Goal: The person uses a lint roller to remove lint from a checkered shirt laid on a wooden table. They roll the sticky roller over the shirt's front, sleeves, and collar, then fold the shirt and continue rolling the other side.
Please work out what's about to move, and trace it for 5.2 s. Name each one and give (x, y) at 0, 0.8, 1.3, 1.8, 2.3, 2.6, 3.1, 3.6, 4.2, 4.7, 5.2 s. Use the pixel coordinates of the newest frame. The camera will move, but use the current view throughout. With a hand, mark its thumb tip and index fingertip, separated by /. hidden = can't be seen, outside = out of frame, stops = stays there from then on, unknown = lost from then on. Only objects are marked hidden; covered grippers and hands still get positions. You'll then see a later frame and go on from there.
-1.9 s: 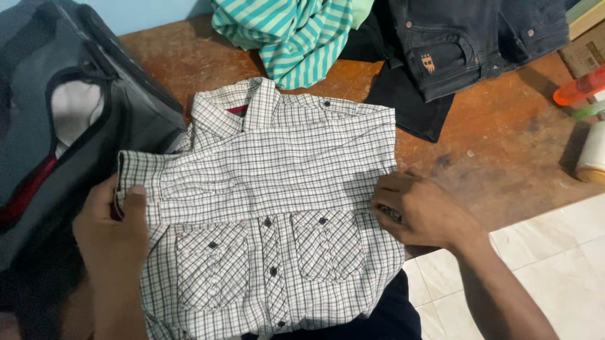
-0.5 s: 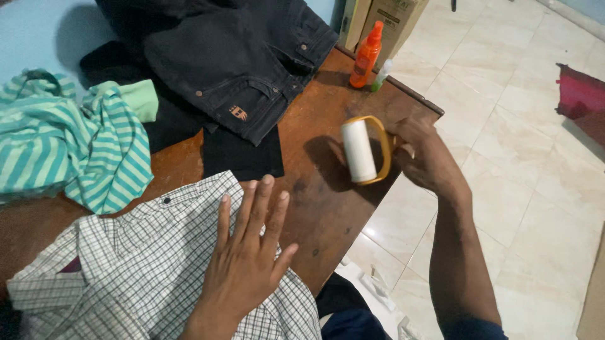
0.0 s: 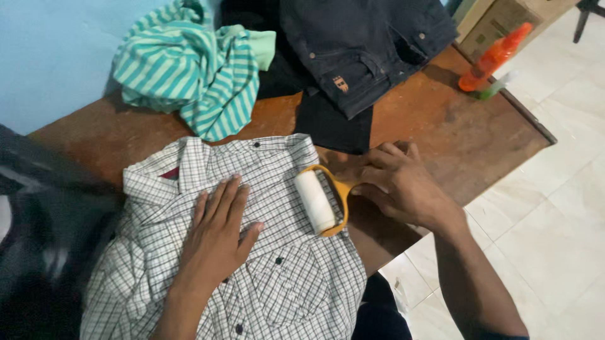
lint roller with yellow handle: (327, 198) (350, 168) (320, 163) (331, 180) (335, 180) (336, 181) (340, 181) stops
left hand: (261, 223)/(244, 187) (262, 224)/(244, 187) (265, 224)/(243, 187) (281, 165)/(268, 163) (273, 155)/(265, 163) (274, 154)/(262, 156) (302, 151)/(310, 145) (315, 139)/(312, 141) (319, 136)/(313, 142) (323, 127)/(316, 128) (306, 151)/(294, 150)
right hand: (361, 194)/(354, 178) (388, 166)/(383, 151) (358, 162)/(344, 143) (374, 183)/(369, 171) (376, 183)/(367, 167) (376, 185)/(364, 166) (385, 186)/(370, 167) (381, 187)/(372, 168) (381, 189)/(369, 169) stops

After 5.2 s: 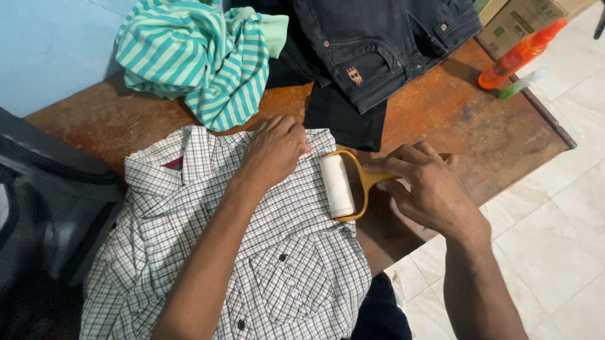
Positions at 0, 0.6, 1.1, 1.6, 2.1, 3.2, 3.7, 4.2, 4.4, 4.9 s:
lint roller with yellow handle: (350, 184) (347, 185) (347, 185) (324, 168) (309, 169) (313, 167) (302, 190) (335, 205) (276, 230) (240, 231)
left hand: (311, 148)/(298, 147) (294, 146)/(295, 149) (294, 145)/(292, 146) (286, 201)/(269, 176) (281, 223)/(254, 174) (211, 233)/(198, 196) (210, 234)/(197, 198) (208, 235)/(194, 198) (210, 237)/(198, 209) (190, 272)/(174, 234)
right hand: (385, 190)/(374, 171) (391, 192)/(373, 173) (390, 194)/(372, 173) (360, 170)/(351, 157) (347, 171)/(341, 157) (351, 163)/(329, 148) (343, 183)/(318, 172) (384, 196)/(351, 179) (325, 222)/(299, 209) (291, 228)/(264, 215)

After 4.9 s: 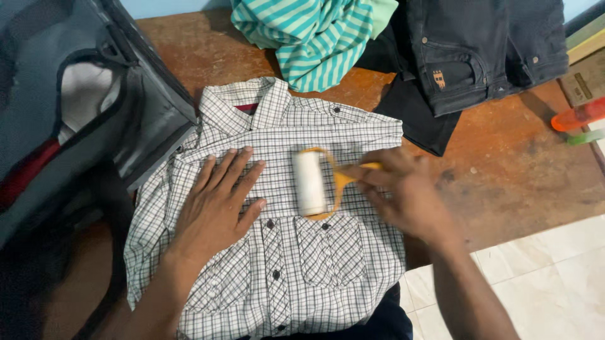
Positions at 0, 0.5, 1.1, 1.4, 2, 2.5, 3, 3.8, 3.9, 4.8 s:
white checkered shirt: (269, 212) (269, 212) (277, 215) (280, 215) (272, 220) (275, 222) (275, 223) (281, 221) (280, 221) (270, 217)
lint roller with yellow handle: (321, 181) (302, 183) (299, 180) (298, 159) (248, 169) (199, 186) (180, 196) (146, 208) (145, 206) (343, 173)
left hand: (264, 203)/(259, 164) (259, 202)/(255, 165) (164, 191)/(141, 167) (143, 181)/(132, 179) (111, 172)/(109, 180) (116, 188)/(104, 190) (112, 185)/(104, 187) (92, 190)/(113, 188) (85, 191)/(112, 186) (129, 176)/(120, 177)
right hand: (369, 193)/(351, 173) (352, 193)/(328, 175) (343, 185)/(322, 170) (345, 167)/(322, 149) (295, 179)/(271, 161) (252, 188)/(223, 170) (238, 199)/(210, 184) (212, 226)/(176, 203) (211, 223)/(179, 202) (402, 175)/(376, 154)

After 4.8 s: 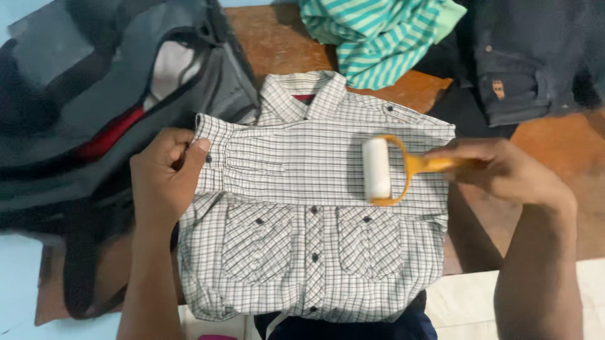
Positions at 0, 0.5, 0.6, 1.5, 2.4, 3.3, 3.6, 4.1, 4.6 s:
white checkered shirt: (315, 201) (342, 195) (342, 194) (325, 198) (318, 198) stops
lint roller with yellow handle: (391, 169) (539, 76) (544, 75) (542, 75) (368, 158) (374, 146) (400, 150) (383, 169) (381, 175)
left hand: (205, 142)/(196, 142) (394, 127)/(383, 124) (413, 130)/(404, 129) (457, 167)/(448, 158) (323, 156)/(321, 121) (315, 151)/(319, 121) stops
right hand: (455, 178)/(430, 154) (557, 131)/(574, 102) (562, 132)/(579, 103) (559, 132)/(577, 102) (419, 176)/(399, 152) (422, 166)/(407, 144) (452, 169)/(430, 142) (439, 187)/(417, 163) (435, 193)/(416, 168)

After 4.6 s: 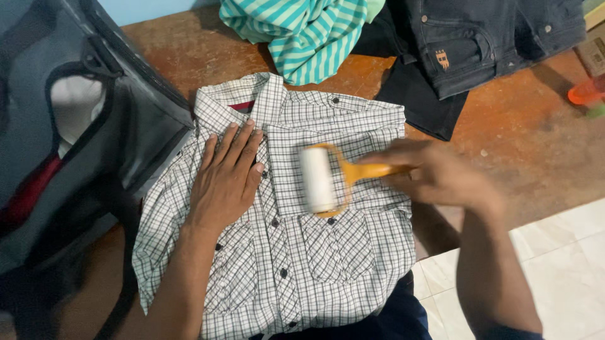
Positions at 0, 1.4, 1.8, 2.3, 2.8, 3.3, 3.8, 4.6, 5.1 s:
white checkered shirt: (275, 212) (273, 209) (285, 199) (310, 174) (310, 178) (302, 182) (288, 192) (294, 186) (300, 186)
lint roller with yellow handle: (331, 178) (370, 108) (421, 82) (435, 43) (332, 183) (310, 237) (315, 239) (315, 234) (317, 231)
left hand: (260, 165)/(259, 133) (275, 113)/(244, 79) (283, 92)/(259, 82) (298, 84)/(287, 40) (203, 183)/(188, 161) (156, 210)/(151, 209) (87, 174)/(58, 170) (58, 290)/(63, 277) (199, 266)/(190, 263)
right hand: (387, 186)/(363, 165) (392, 125)/(401, 109) (431, 108)/(438, 106) (456, 64)/(469, 53) (367, 182)/(355, 161) (342, 226)/(331, 214) (349, 226)/(336, 218) (338, 228)/(332, 217) (342, 226)/(327, 211)

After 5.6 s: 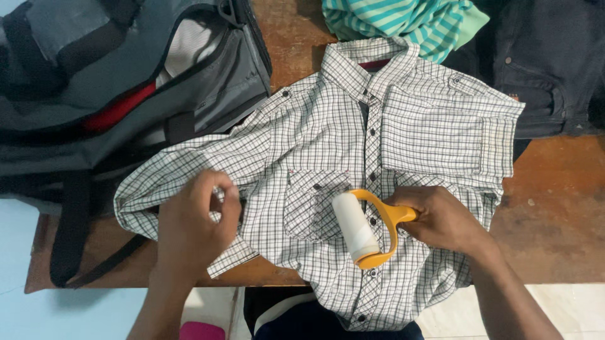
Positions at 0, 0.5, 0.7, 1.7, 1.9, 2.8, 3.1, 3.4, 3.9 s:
lint roller with yellow handle: (368, 226) (365, 225) (366, 227) (365, 228) (365, 227) (362, 101) (378, 95) (354, 88) (344, 86)
left hand: (236, 195)/(230, 190) (252, 107)/(241, 89) (275, 124)/(253, 110) (295, 100)/(299, 81) (311, 79)/(307, 63) (316, 65)/(309, 61) (315, 79)/(308, 71) (298, 70)/(298, 64) (260, 95)/(253, 61)
right hand: (397, 228)/(382, 208) (388, 229)/(382, 212) (386, 228)/(384, 213) (390, 228)/(385, 214) (391, 228)/(387, 212) (399, 129)/(390, 97) (420, 105)/(405, 83) (389, 100)/(380, 76) (380, 101)/(370, 77)

